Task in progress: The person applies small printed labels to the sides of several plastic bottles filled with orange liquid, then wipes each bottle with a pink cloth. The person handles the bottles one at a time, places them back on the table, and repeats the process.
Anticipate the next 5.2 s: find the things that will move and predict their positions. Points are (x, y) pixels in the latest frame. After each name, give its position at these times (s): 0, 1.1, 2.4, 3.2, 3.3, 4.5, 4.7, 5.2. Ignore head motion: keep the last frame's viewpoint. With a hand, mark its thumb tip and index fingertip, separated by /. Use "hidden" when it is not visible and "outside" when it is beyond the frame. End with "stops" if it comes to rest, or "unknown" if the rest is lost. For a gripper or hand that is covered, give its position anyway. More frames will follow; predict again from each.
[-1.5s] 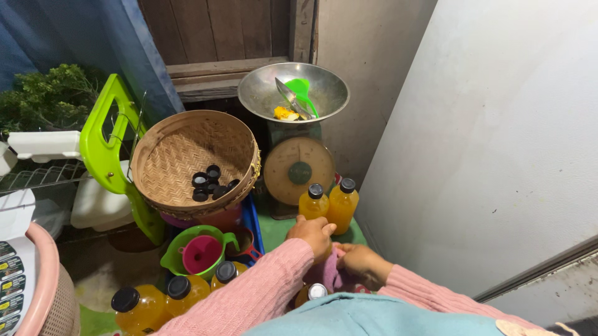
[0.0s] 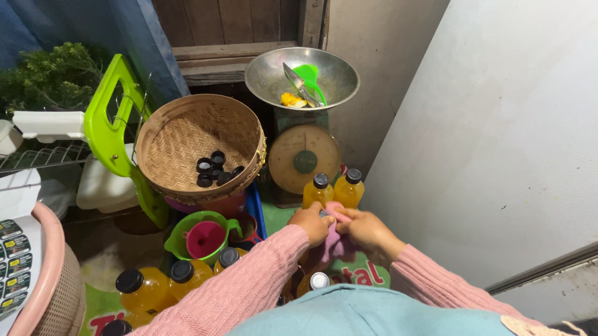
pink cloth: (335, 238) (332, 260) (333, 255) (332, 242) (331, 241) (331, 260) (332, 241) (330, 252)
left hand: (332, 218)/(319, 211) (333, 218)/(320, 210) (333, 219)/(319, 209) (330, 219)/(315, 207) (332, 220)/(317, 209) (330, 218)/(317, 208) (329, 217)/(316, 209) (325, 215)/(307, 207)
right hand: (339, 229)/(329, 216) (335, 252)/(326, 238) (336, 249)/(328, 235) (335, 235)/(328, 221) (334, 233)/(329, 215) (333, 251)/(325, 237) (337, 236)/(332, 218) (331, 244)/(319, 233)

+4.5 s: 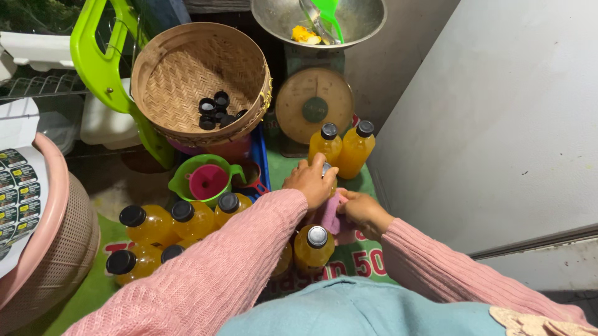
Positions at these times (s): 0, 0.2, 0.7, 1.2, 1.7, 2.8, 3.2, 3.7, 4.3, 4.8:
pink cloth: (332, 214) (334, 196) (331, 206) (326, 203) (337, 199) (328, 216) (334, 196) (326, 217) (327, 216) (336, 196)
left hand: (334, 171)/(321, 161) (333, 171)/(320, 162) (329, 169)/(311, 159) (330, 177)/(308, 171) (340, 177)/(329, 173) (341, 175)/(327, 172) (340, 175)/(325, 171) (343, 180)/(328, 173) (340, 182)/(325, 173) (338, 181)/(323, 172)
right hand: (334, 205)/(328, 191) (340, 191)/(337, 173) (333, 198)/(321, 187) (330, 195)/(327, 179) (334, 200)/(334, 175) (335, 201)/(331, 193) (335, 199)/(331, 175) (336, 211)/(328, 195) (332, 215)/(329, 192) (334, 203)/(336, 172)

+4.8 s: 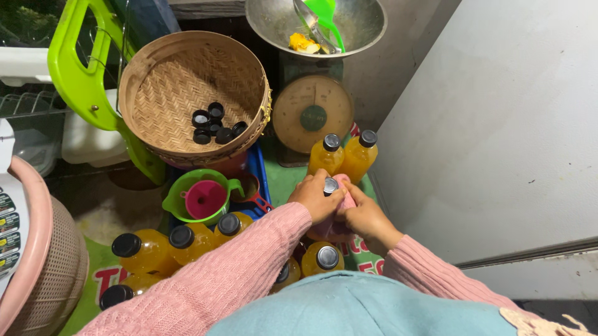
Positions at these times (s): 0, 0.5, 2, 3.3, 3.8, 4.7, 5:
pink cloth: (340, 207) (340, 210) (343, 207) (339, 210) (341, 206) (341, 208) (335, 226)
right hand: (338, 215)/(339, 182) (340, 213)/(339, 184) (339, 217)/(340, 181) (334, 222)/(341, 177) (335, 215)/(339, 177) (334, 222)/(336, 180) (332, 228)/(329, 200)

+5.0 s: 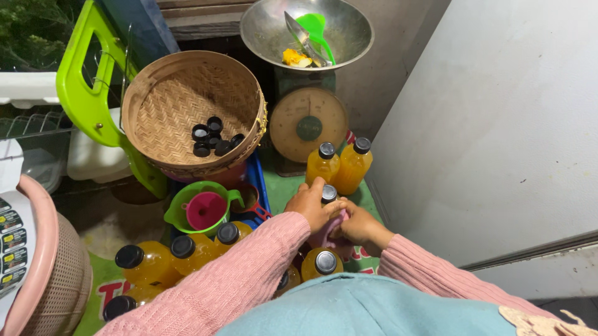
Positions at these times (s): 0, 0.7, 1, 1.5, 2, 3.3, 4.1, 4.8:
pink cloth: (333, 231) (340, 214) (339, 212) (333, 212) (333, 215) (334, 217) stops
bottle of orange liquid with black cap: (324, 214) (324, 215) (323, 214) (323, 216) (323, 216) (320, 215) (286, 191) (293, 182)
left hand: (342, 206)/(322, 189) (341, 207)/(324, 189) (337, 206)/(322, 187) (334, 208)/(328, 192) (339, 211)/(328, 189) (331, 211)/(319, 186) (292, 175)/(275, 161) (303, 172)/(286, 149)
right hand: (330, 233)/(327, 205) (334, 224)/(340, 183) (336, 230)/(335, 188) (332, 226)/(332, 183) (334, 224)/(333, 183) (332, 220)/(331, 186) stops

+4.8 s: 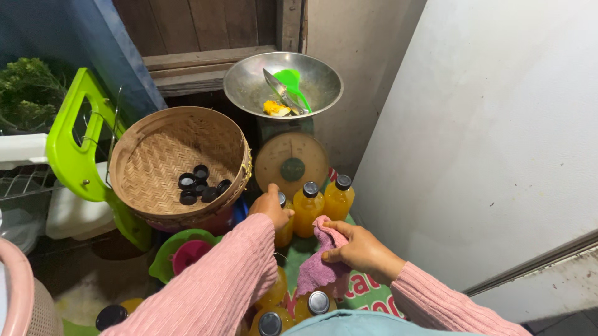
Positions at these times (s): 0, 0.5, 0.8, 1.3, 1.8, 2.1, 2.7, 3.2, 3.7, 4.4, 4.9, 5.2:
pink cloth: (324, 259) (330, 252) (333, 254) (338, 256) (318, 250) (316, 268) (317, 259) (316, 253) (320, 254) (317, 249) (326, 233) (316, 232)
bottle of orange liquid with black cap: (282, 224) (274, 214) stops
bottle of orange liquid with black cap: (275, 285) (275, 285) (271, 292) (301, 260) (305, 246) (307, 251) (306, 247) (308, 247) (309, 250) (308, 249) (308, 266) (308, 266)
left hand: (292, 211)/(274, 190) (280, 277)/(264, 253) (273, 286)/(269, 266) (308, 249)/(300, 237) (322, 239)/(314, 224) (321, 241)/(311, 228) (322, 243)/(313, 229) (325, 243)/(311, 224) (323, 236)/(305, 219) (323, 235)/(303, 218) (318, 222)/(301, 210) (318, 243)/(316, 218)
right hand: (324, 258)/(322, 224) (333, 248)/(332, 217) (334, 249)/(334, 218) (338, 252)/(335, 221) (330, 253)/(322, 223) (319, 249)/(315, 236) (326, 249)/(319, 230) (328, 252)/(317, 222) (322, 251)/(319, 220) (321, 248)/(315, 218) (332, 218)/(334, 202) (312, 236)/(310, 209)

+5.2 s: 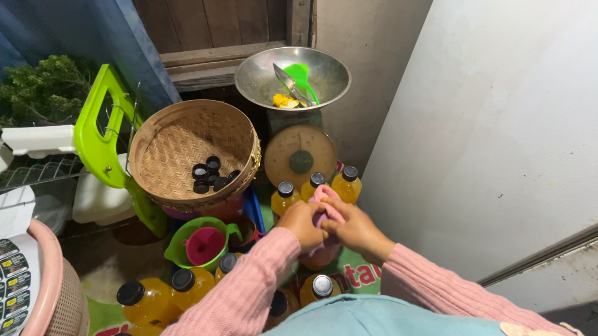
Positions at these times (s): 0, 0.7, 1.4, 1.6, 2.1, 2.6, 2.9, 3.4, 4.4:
pink cloth: (325, 219) (309, 209) (303, 231) (301, 231) (307, 224) (305, 239) (299, 252) (306, 237) (311, 253)
bottle of orange liquid with black cap: (317, 255) (317, 255) (320, 244) (318, 243) (319, 239) (319, 239) (316, 239) (318, 240) (318, 234)
left hand: (327, 230)/(326, 206) (285, 211)/(283, 200) (307, 228)/(304, 212) (302, 230)/(305, 217) (307, 222)/(309, 207) (310, 216)/(312, 211) (312, 222)/(312, 224) (316, 212)/(319, 210) (309, 226)/(310, 233)
right hand: (321, 223)/(320, 198) (330, 240)/(332, 201) (321, 231)/(318, 207) (321, 232)/(318, 207) (323, 230)/(319, 205) (322, 229)/(318, 204) (321, 230)/(317, 204) (320, 232)/(315, 203) (316, 231)/(326, 215)

